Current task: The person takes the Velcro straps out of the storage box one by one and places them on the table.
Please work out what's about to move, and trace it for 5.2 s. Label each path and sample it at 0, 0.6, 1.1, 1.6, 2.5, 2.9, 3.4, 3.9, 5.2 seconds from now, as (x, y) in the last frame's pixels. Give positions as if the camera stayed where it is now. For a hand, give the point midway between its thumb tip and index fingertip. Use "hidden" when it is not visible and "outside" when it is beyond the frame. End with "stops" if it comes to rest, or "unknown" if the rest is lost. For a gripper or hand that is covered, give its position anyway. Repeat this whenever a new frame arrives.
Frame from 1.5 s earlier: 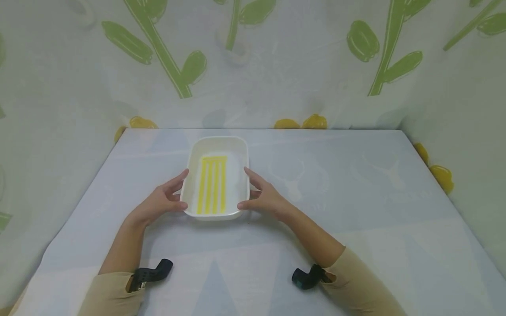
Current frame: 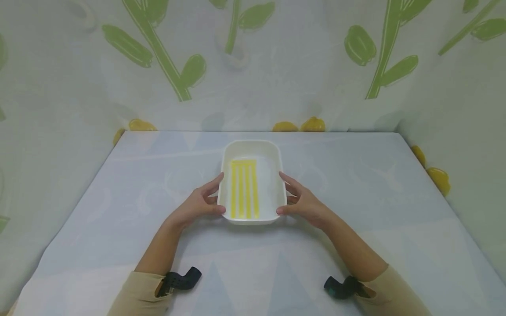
white plastic storage box: (252, 182) (268, 185) (281, 187) (288, 187) stops
yellow Velcro strap: (233, 189) (233, 189) (233, 189) (233, 189) (233, 189) (233, 189) (233, 189) (233, 189) (269, 193)
left hand: (224, 192) (240, 195) (251, 196) (259, 198) (259, 192) stops
right hand: (277, 192) (294, 196) (306, 199) (315, 200) (318, 173) (300, 158) (277, 152) (266, 163) (261, 174)

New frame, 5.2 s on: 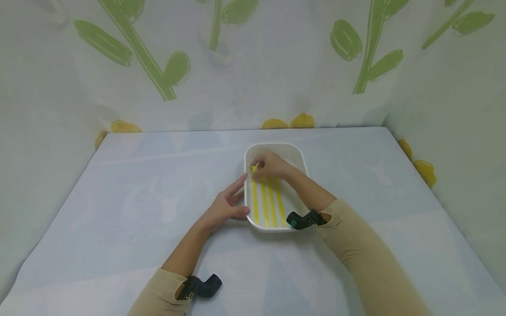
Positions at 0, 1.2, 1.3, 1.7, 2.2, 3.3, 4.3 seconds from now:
yellow Velcro strap: (255, 195) (261, 180) (261, 177) (262, 168) (268, 160) (305, 163) (325, 182)
right hand: (250, 173) (249, 151) (250, 150) (257, 144) (264, 136) (301, 138) (320, 161)

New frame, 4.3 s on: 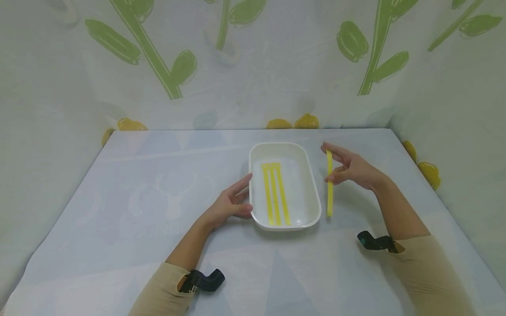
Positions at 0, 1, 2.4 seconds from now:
yellow Velcro strap: (330, 183) (322, 192) (320, 194)
right hand: (325, 161) (315, 176) (313, 174)

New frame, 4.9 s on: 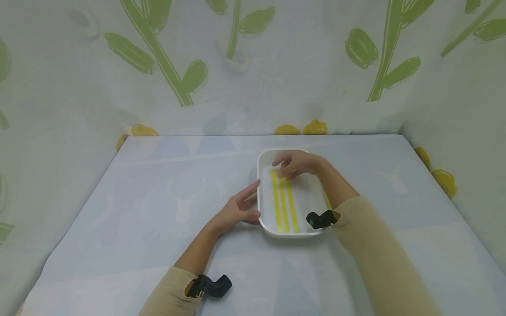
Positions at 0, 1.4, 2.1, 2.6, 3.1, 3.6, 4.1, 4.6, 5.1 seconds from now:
yellow Velcro strap: (276, 201) (269, 201) (265, 193) (271, 177) (272, 167) (267, 162) (270, 157) (287, 148) (313, 153)
right hand: (274, 171) (264, 178) (261, 168) (262, 150) (263, 142) (261, 142) (265, 139) (283, 132) (310, 137)

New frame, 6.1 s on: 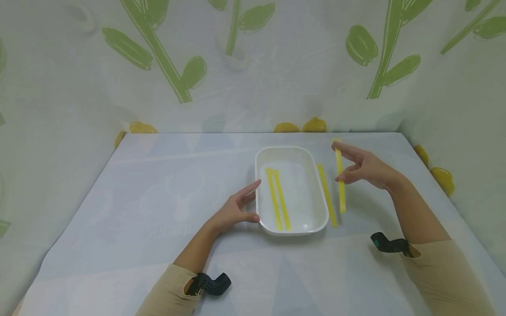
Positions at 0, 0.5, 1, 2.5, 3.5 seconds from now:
yellow Velcro strap: (341, 176) (340, 190) (339, 193) stops
right hand: (335, 161) (334, 176) (333, 180) (333, 175) (293, 157)

